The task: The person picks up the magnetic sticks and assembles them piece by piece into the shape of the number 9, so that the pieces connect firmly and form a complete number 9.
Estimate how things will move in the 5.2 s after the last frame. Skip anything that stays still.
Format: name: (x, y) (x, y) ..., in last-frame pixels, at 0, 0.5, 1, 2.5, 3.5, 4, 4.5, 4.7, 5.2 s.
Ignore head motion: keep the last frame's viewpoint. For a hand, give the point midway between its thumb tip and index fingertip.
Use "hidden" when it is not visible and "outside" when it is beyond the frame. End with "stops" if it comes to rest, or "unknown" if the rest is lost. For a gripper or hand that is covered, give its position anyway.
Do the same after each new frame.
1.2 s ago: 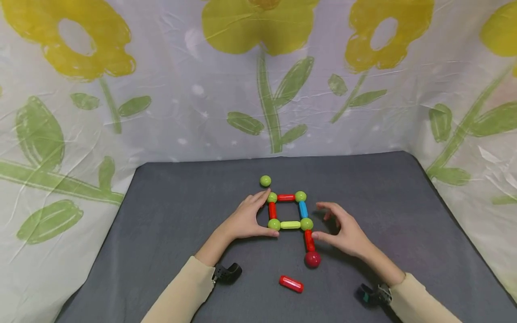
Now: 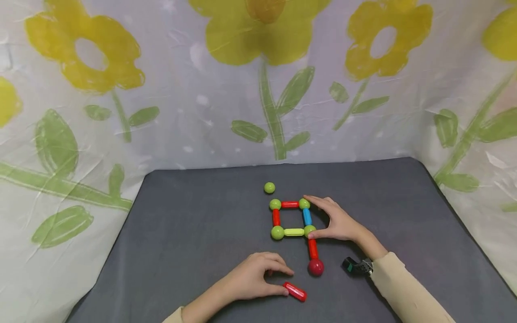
red magnetic stick: (296, 292) (291, 266) (297, 266) (298, 269) (298, 269) (298, 269) (297, 268) stops
green magnetic ball: (270, 188) (270, 188) (270, 188) (269, 187) (266, 256) (268, 260) (269, 261) (269, 261) (276, 261)
left hand: (286, 284) (284, 266) (289, 263) (266, 186) (264, 255) (266, 260) (267, 261) (268, 261) (274, 262)
right hand: (298, 215) (299, 214) (298, 214) (298, 214) (298, 214) (304, 209) (294, 268) stops

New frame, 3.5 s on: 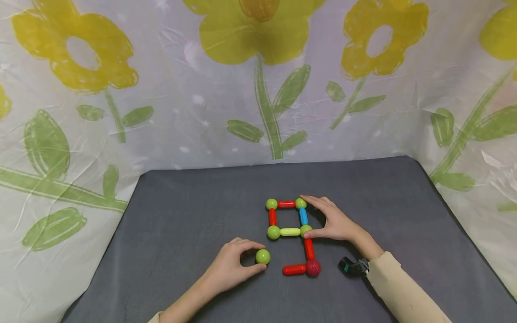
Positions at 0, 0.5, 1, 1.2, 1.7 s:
green magnetic ball: (263, 257) (264, 261) (265, 262) (265, 262) (272, 262)
left hand: (260, 256) (262, 261) (263, 261) (264, 261) (270, 263)
right hand: (295, 214) (300, 209) (291, 269) stops

